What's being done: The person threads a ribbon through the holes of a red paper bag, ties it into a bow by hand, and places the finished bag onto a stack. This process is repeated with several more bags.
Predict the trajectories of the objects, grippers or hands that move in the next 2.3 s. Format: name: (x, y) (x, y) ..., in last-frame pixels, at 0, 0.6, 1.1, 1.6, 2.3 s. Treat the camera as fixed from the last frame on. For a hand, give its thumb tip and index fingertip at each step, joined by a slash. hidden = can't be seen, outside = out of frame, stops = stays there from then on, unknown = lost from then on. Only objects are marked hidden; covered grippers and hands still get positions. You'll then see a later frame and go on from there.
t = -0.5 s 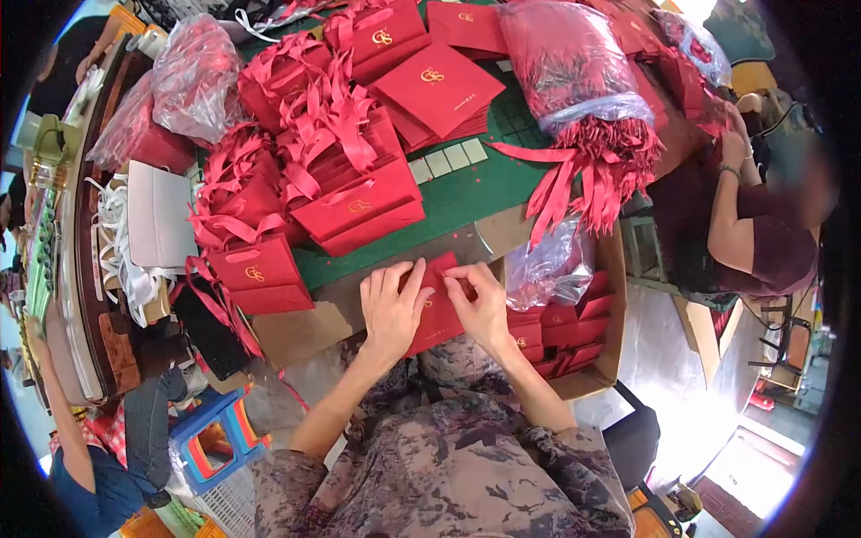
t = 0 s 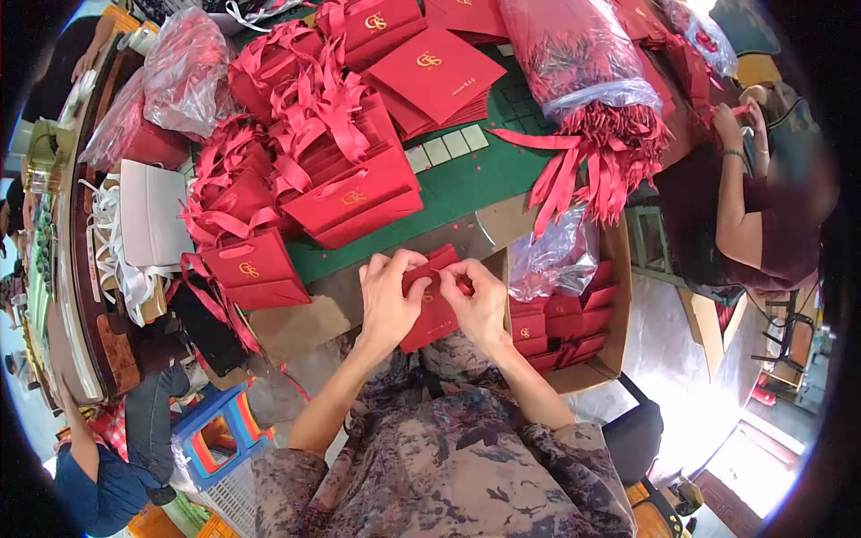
red paper bag with gold logo: (430, 301) (431, 303) (427, 310) (429, 316) (420, 319)
red ribbon: (460, 284) (449, 285) (442, 290) (450, 296) (451, 308)
left hand: (424, 281)/(421, 264) (426, 279)/(424, 272) (420, 284)/(416, 277) (424, 289)/(418, 279) (427, 307)/(428, 303)
right hand: (444, 276)/(450, 273) (442, 276)/(450, 278) (429, 286)/(439, 284) (450, 276)/(448, 265) (437, 286)/(434, 286)

